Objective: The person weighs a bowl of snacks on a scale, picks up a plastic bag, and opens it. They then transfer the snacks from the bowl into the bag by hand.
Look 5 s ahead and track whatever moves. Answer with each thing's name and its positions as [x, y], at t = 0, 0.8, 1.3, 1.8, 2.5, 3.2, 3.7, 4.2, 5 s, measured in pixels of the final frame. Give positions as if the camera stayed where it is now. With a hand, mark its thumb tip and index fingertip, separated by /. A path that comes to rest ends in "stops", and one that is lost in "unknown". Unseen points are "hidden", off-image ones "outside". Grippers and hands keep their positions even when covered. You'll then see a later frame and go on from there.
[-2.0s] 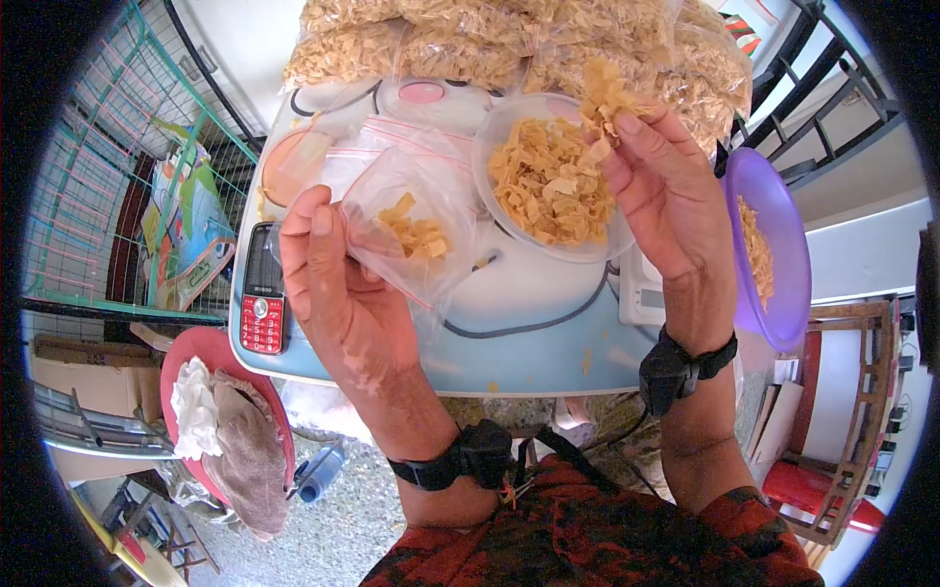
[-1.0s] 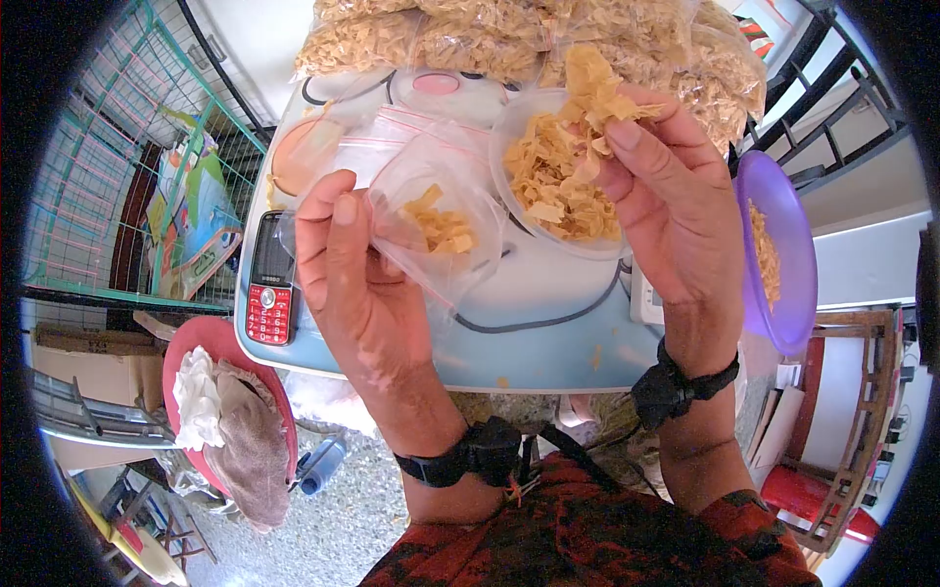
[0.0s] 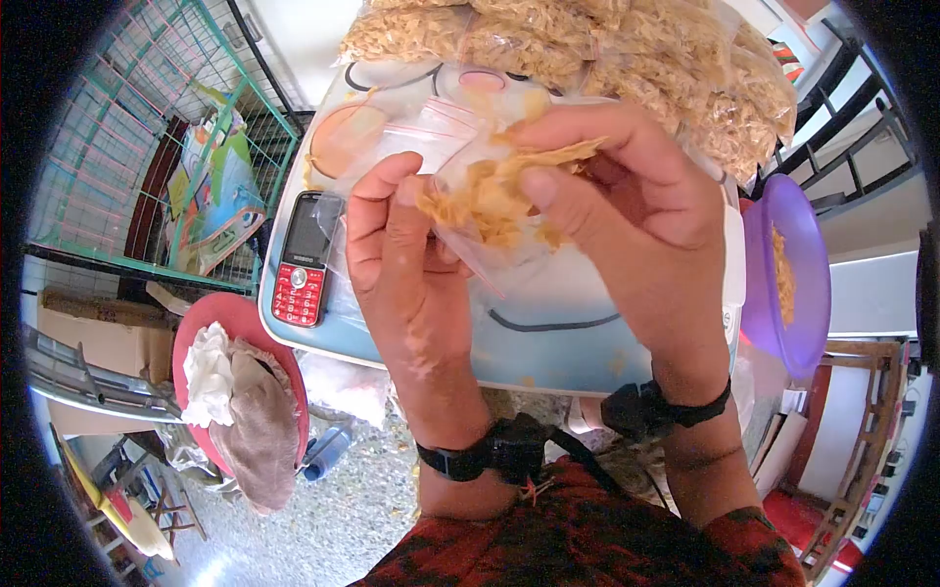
clear zip bag with red seal: [492, 227] [475, 232] [460, 236] [461, 228] [464, 228] [441, 227] [453, 222] [446, 224] [439, 221]
handful of yellow snack chips: [492, 183] [477, 219] hidden hidden hidden hidden hidden hidden hidden
small yellow snack piece: hidden hidden hidden hidden [527, 274] [527, 274] [485, 263] hidden hidden
left hand: [406, 180]/[404, 155] [426, 186]/[409, 167] [411, 192]/[394, 171] [407, 188]/[387, 169] [339, 203]/[340, 181] [334, 211]/[335, 190] [349, 203]/[350, 183] [378, 192]/[364, 171] [378, 199]/[361, 178]
right hand: [536, 183]/[531, 136] [511, 245]/[514, 233] [485, 249]/[497, 238] [495, 304]/[473, 243] [573, 191]/[573, 173] [522, 302]/[553, 269] [521, 297]/[538, 284] [491, 240]/[480, 220] [489, 308]/[450, 229]

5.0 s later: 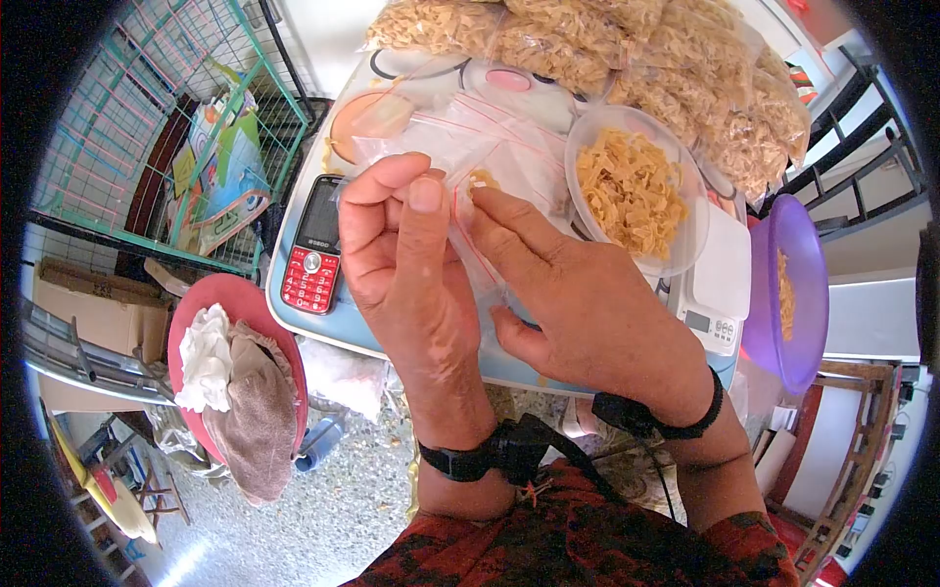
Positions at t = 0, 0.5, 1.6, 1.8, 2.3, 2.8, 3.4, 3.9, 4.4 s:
clear zip bag with red seal: [477, 213] [464, 216] [478, 235] [487, 230] [500, 242] [472, 177] [461, 155] [496, 206] [485, 201]
left hand: [422, 185]/[402, 162] [373, 200]/[374, 171] [369, 187]/[367, 167] [393, 187]/[386, 167] [391, 182]/[392, 159] [334, 197]/[384, 217] [421, 178]/[383, 159] [449, 183]/[415, 163] [429, 171]/[431, 178]
right hand: [515, 305]/[483, 223] [530, 257]/[498, 217] [530, 315]/[552, 297] [528, 310]/[538, 280] [518, 209]/[523, 162] [562, 131]/[546, 141] [540, 178]/[578, 124] [543, 157]/[550, 156] [540, 223]/[524, 190]

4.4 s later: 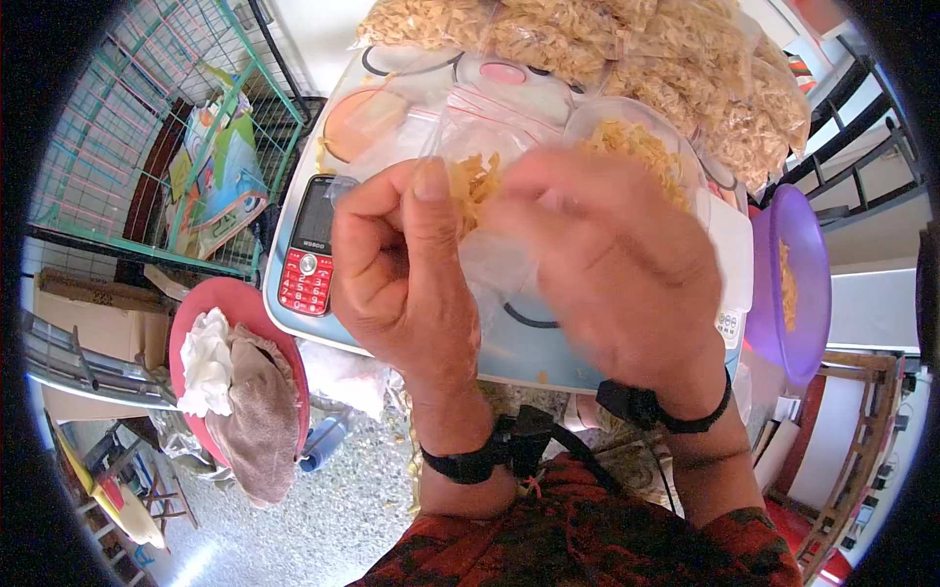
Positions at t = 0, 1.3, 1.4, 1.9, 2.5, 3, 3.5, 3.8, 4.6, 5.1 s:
clear zip bag with red seal: [477, 198] [489, 212] [493, 206] [536, 203] [548, 203] [560, 200] [549, 200] stops
left hand: [419, 169]/[422, 176] [399, 172]/[415, 168] [404, 168]/[421, 159] [473, 161]/[476, 152] [491, 162]/[492, 152] [505, 160]/[504, 153] [486, 162]/[487, 155] stops
right hand: [535, 219]/[517, 186] [671, 193]/[667, 158] [662, 198]/[663, 150] [639, 179]/[638, 153] [664, 188]/[667, 169] [641, 225]/[640, 160] [656, 192]/[661, 166] [669, 184]/[674, 167] [670, 179]/[675, 170] [638, 200]/[653, 152]

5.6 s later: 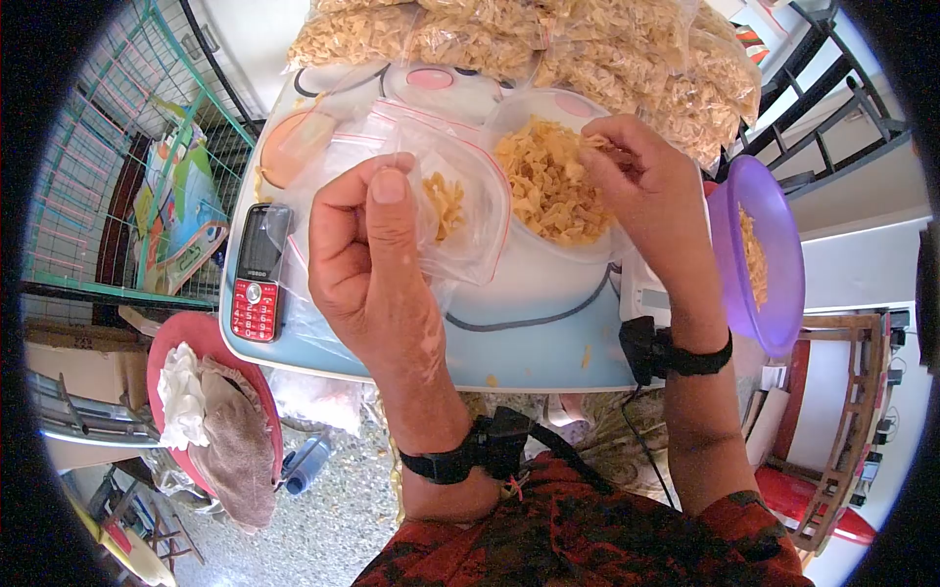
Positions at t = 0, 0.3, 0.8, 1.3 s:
clear zip bag with red seal: [451, 207] [458, 204] [464, 202] [443, 230]
handful of yellow snack chips: [593, 148] [626, 128] [638, 126] [451, 200]
right hand: [597, 154]/[593, 142] [644, 138]/[620, 109] [657, 135]/[633, 93] [486, 194]/[475, 156]

